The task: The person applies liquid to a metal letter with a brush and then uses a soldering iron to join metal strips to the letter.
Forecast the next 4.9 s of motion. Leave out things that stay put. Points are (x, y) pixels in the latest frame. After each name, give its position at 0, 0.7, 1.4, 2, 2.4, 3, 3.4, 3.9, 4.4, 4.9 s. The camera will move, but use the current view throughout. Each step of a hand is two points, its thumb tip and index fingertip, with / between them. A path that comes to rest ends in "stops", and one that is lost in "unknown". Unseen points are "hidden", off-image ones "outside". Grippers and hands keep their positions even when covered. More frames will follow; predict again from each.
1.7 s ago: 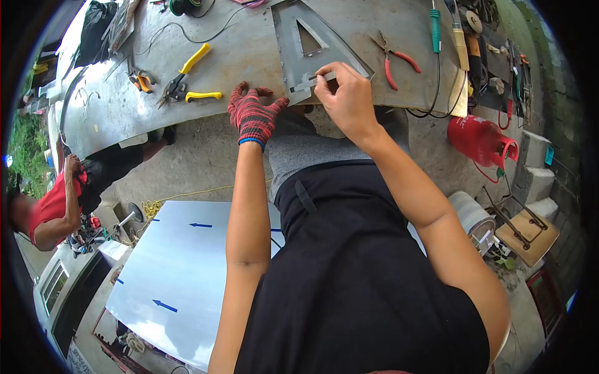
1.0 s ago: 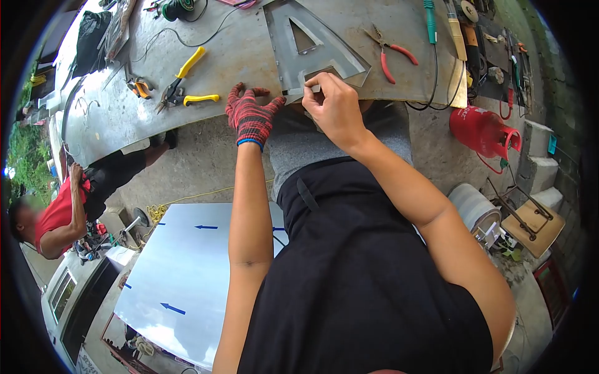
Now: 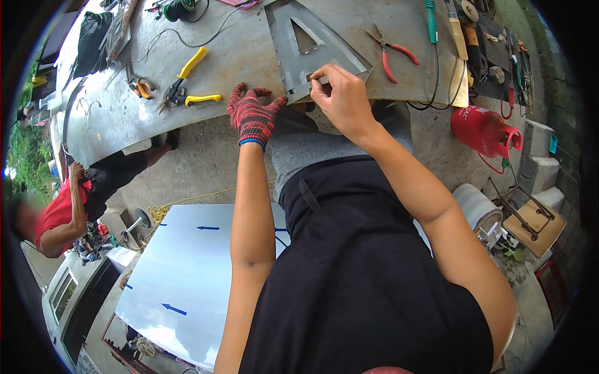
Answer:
small white-handled brush: (307, 85) (307, 85) outside outside stops
large soldering iron with wooden handle: (454, 19) (454, 19) (454, 19) (454, 19) (451, 10) (387, 100) (349, 134) (339, 133) (336, 134) (335, 134)
right hand: (315, 82)/(318, 77) (312, 81)/(316, 79) outside (458, 7)/(468, 5) (451, 28)/(460, 26) (409, 144)/(409, 124) (373, 165)/(372, 160) (362, 158)/(362, 158) (357, 160)/(359, 159) (357, 157)/(359, 161)

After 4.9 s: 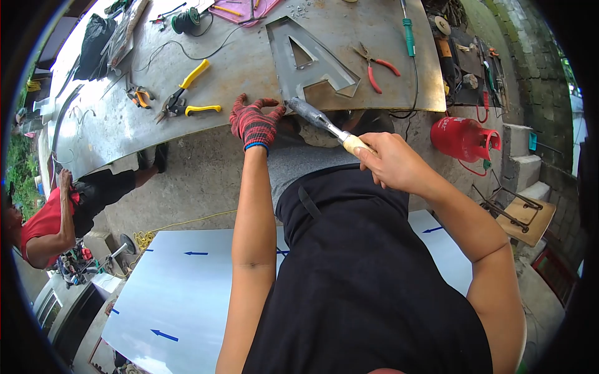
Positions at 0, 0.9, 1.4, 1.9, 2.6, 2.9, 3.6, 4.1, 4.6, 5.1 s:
large soldering iron with wooden handle: (336, 132) (334, 131) (335, 130) (346, 124) (432, 20) (427, 17) (426, 25) stops
right hand: (358, 149)/(359, 156) (356, 149)/(361, 162) (358, 148)/(361, 160) (371, 144)/(375, 156) (435, 41)/(444, 36) (430, 35)/(438, 28) (428, 44)/(436, 36) (438, 38)/(447, 36) (349, 35)/(345, 28) (313, 47)/(311, 38)

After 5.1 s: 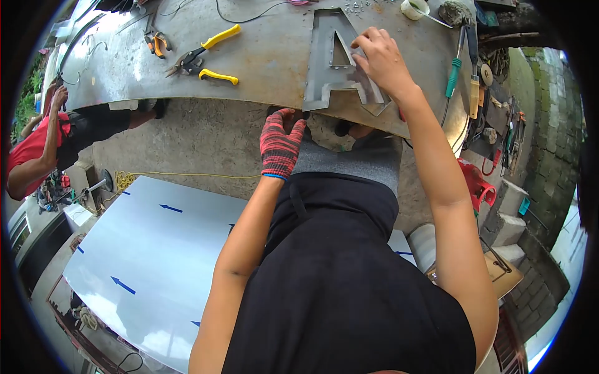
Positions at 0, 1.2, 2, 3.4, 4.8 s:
metal letter A: (343, 68) (337, 82) stops
left hand: (301, 121)/(289, 112) (287, 90)/(275, 83) (287, 89)/(282, 90) (285, 80)/(278, 84) (284, 80)/(278, 83)
right hand: (358, 53)/(358, 43) (341, 83)/(348, 82) (340, 90)/(344, 87) (394, 52)/(396, 46) (354, 10)/(354, 8)

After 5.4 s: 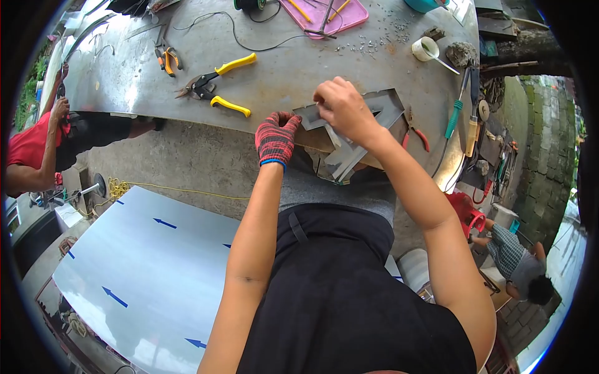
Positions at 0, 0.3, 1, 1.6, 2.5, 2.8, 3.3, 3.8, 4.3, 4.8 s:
small white-handled brush: (443, 63) (443, 63) (443, 63) (442, 59) (442, 76) (356, 112) (329, 110) (329, 107) (328, 103) (332, 102)
right hand: (322, 105)/(320, 99) (306, 114)/(308, 110) (437, 76)/(439, 77) (445, 62)/(447, 62) (457, 83)/(454, 80) (369, 116)/(366, 111) (342, 108)/(339, 107) (341, 104)/(337, 102) (342, 97)/(338, 98) (348, 96)/(343, 99)

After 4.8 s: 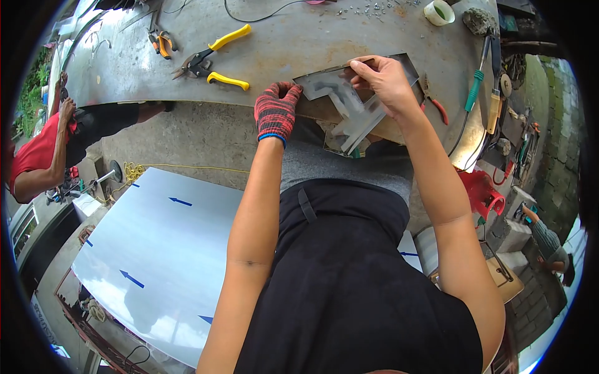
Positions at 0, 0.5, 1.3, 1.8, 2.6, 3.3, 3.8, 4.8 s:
small white-handled brush: (335, 68) (341, 76) (326, 76) (342, 70) (456, 29) stops
large soldering iron with wooden handle: (496, 85) (496, 85) (496, 85) (496, 85) (496, 85) (504, 89) (464, 102) (376, 96)
right hand: (352, 61)/(348, 65) (356, 75)/(354, 73) (339, 74)/(337, 73) (363, 67)/(358, 67) (496, 60)/(502, 58) (498, 107)/(503, 106) (491, 131)/(495, 107) (418, 110)/(411, 90)

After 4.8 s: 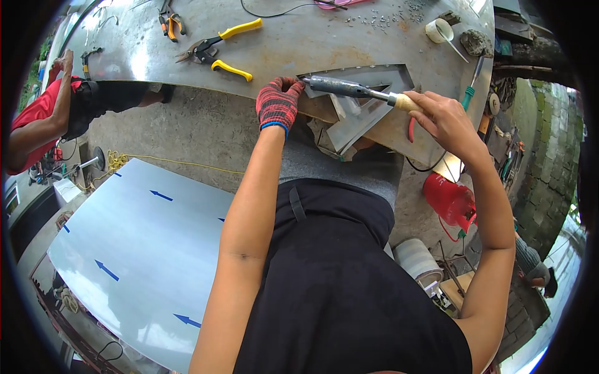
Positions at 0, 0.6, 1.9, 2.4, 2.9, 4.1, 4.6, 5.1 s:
large soldering iron with wooden handle: (379, 95) (377, 97) (383, 95) (380, 92) (383, 94) (509, 104) (506, 107) (493, 105)
right hand: (415, 114)/(409, 96) (412, 116)/(408, 98) (412, 110)/(407, 97) (414, 106)/(407, 93) (416, 106)/(411, 93) (497, 132)/(503, 121) (485, 116)/(489, 118) (477, 112)/(477, 112)

